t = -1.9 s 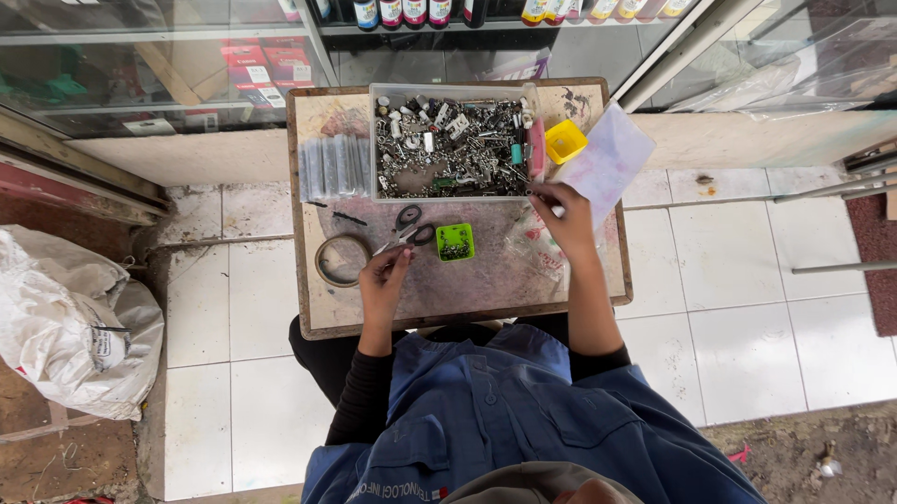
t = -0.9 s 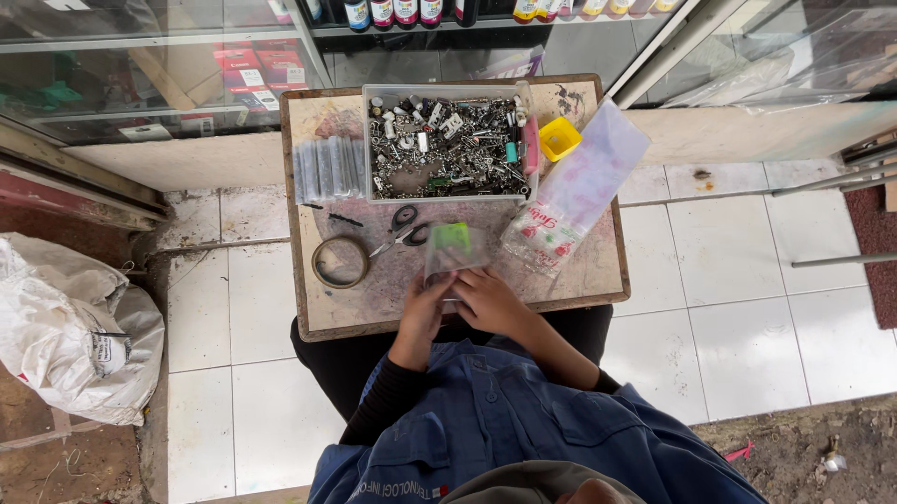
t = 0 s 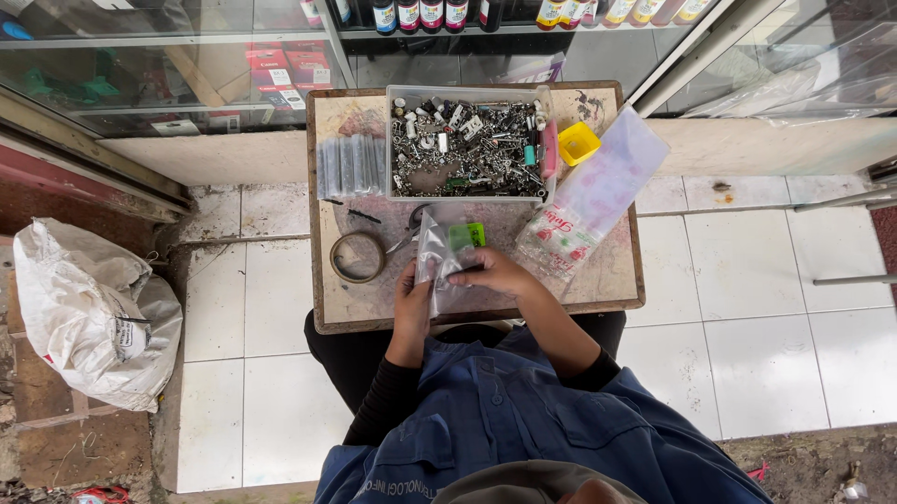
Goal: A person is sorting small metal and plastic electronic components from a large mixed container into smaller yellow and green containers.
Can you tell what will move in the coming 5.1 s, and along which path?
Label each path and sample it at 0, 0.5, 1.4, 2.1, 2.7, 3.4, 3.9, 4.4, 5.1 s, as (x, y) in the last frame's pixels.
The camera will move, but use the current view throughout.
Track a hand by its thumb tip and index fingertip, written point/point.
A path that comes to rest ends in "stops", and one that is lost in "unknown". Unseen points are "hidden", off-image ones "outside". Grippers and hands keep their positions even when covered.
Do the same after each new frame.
small green plastic container: (468, 237) (468, 237) (466, 280) (483, 282) (481, 298) (483, 298) (480, 288) (474, 269) (472, 281)
small clear plastic bag: (439, 258) (431, 250) (411, 246) (432, 251) (454, 290) (461, 274) (444, 238) (442, 232) (447, 238)
left hand: (432, 262)/(438, 261) (455, 275)/(451, 276) (431, 250)/(431, 250) (429, 277)/(419, 265) (459, 303)/(468, 275) (458, 280)/(455, 258) (423, 261)/(433, 241) (429, 260)/(437, 241) (447, 258)/(448, 250)
right hand: (449, 282)/(447, 269) (439, 271)/(440, 264) (471, 301)/(454, 244) (485, 294)/(479, 266) (485, 305)/(472, 282) (489, 310)/(472, 276) (477, 301)/(473, 265) (465, 286)/(481, 230) (470, 296)/(475, 239)

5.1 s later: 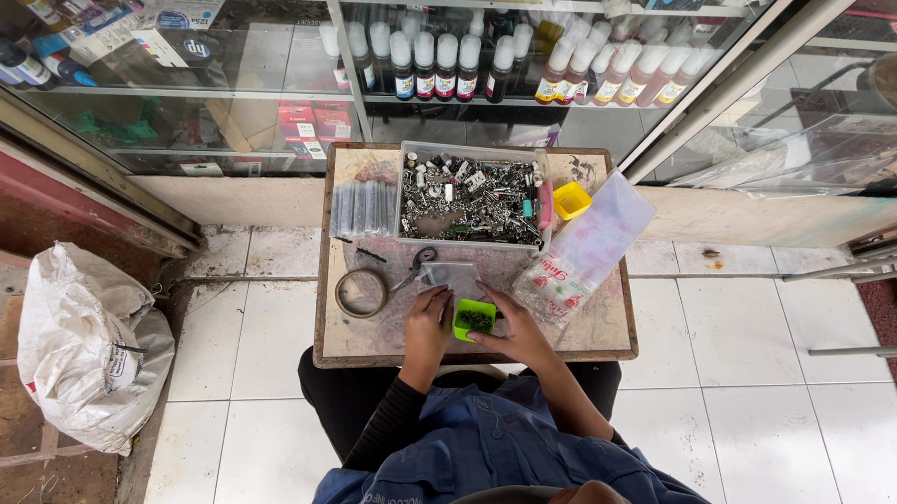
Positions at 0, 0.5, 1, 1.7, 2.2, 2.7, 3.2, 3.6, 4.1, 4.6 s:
small green plastic container: (474, 321) (486, 313) (486, 276) (481, 268) (485, 259) (484, 244) (483, 228) (482, 227) (484, 221) (583, 216)
small clear plastic bag: (451, 280) (455, 275) (452, 261) (444, 248) (447, 248) (471, 277) (469, 261) (469, 262) (471, 259) (465, 253)
left hand: (450, 299)/(451, 292) (460, 302)/(468, 286) (458, 278)/(464, 265) (453, 263)/(456, 249) (454, 265)/(458, 247) (461, 248)/(466, 239) (462, 240)/(467, 246) (458, 240)/(465, 242) (455, 240)/(461, 241) (488, 275)/(435, 230)
right hand: (471, 336)/(478, 281) (478, 325)/(483, 294) (478, 287)/(482, 264) (485, 287)/(476, 226) (480, 268)/(483, 243) (473, 246)/(490, 244) (463, 227)/(482, 229) (460, 225)/(479, 229) (471, 216)/(487, 223) (570, 229)/(598, 199)

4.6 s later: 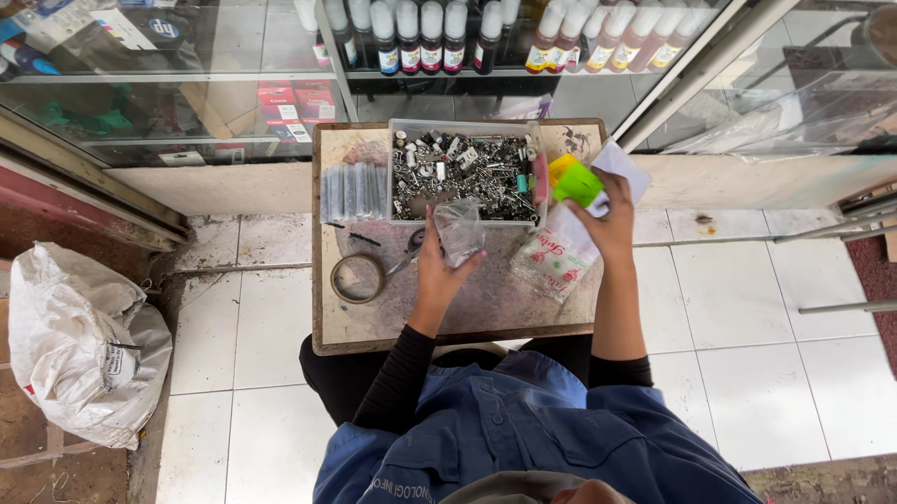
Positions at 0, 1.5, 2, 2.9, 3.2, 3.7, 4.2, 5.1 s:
small green plastic container: (576, 186) (566, 201) stops
small clear plastic bag: (458, 230) (464, 201) (462, 226) (462, 242) (472, 274) (460, 295) (464, 297) (466, 283)
left hand: (482, 251)/(426, 208) (423, 204)/(435, 189) (450, 233)/(454, 243) (454, 258)/(453, 254) (441, 277)/(448, 268) (444, 292)/(448, 283) (433, 277)/(452, 260) (458, 278)/(456, 271)
right hand: (563, 200)/(591, 168) (461, 257)/(456, 241) (476, 238)/(469, 236) (484, 255)/(478, 249) (498, 269)/(489, 270) (494, 291)/(483, 297) (471, 274)/(469, 259) (476, 275)/(475, 262)

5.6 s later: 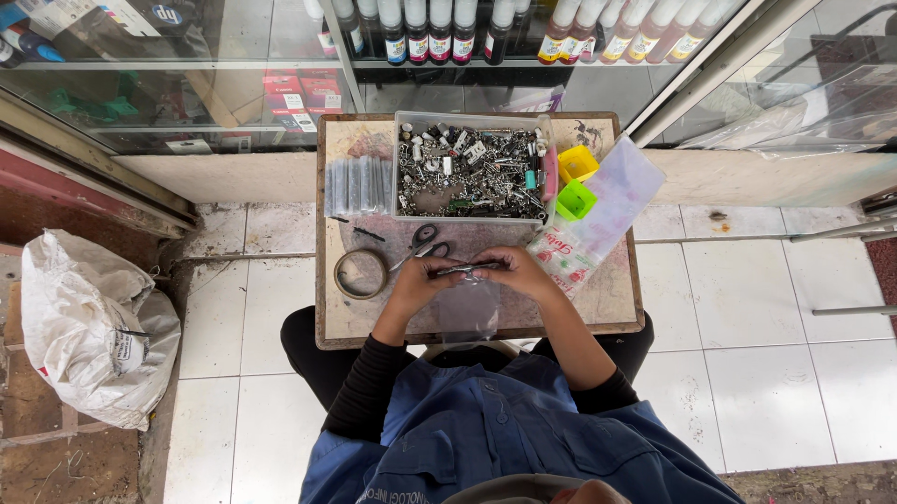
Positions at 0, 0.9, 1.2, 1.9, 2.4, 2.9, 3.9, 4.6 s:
small clear plastic bag: (468, 287) (469, 245) (465, 271) (464, 278) (463, 268) (464, 266) stops
left hand: (466, 276)/(466, 263) (451, 234)/(459, 223) (447, 288)/(454, 282) (449, 298)/(450, 291) (451, 291)/(451, 285) (463, 301)/(462, 288) (448, 301)/(454, 285) (442, 276)/(438, 266)
right hand: (473, 274)/(471, 262) (482, 227)/(479, 219) (477, 290)/(478, 287) (480, 292)/(480, 291) (474, 295)/(472, 291) (476, 298)/(471, 291) (476, 296)/(477, 286) (488, 276)/(488, 268)

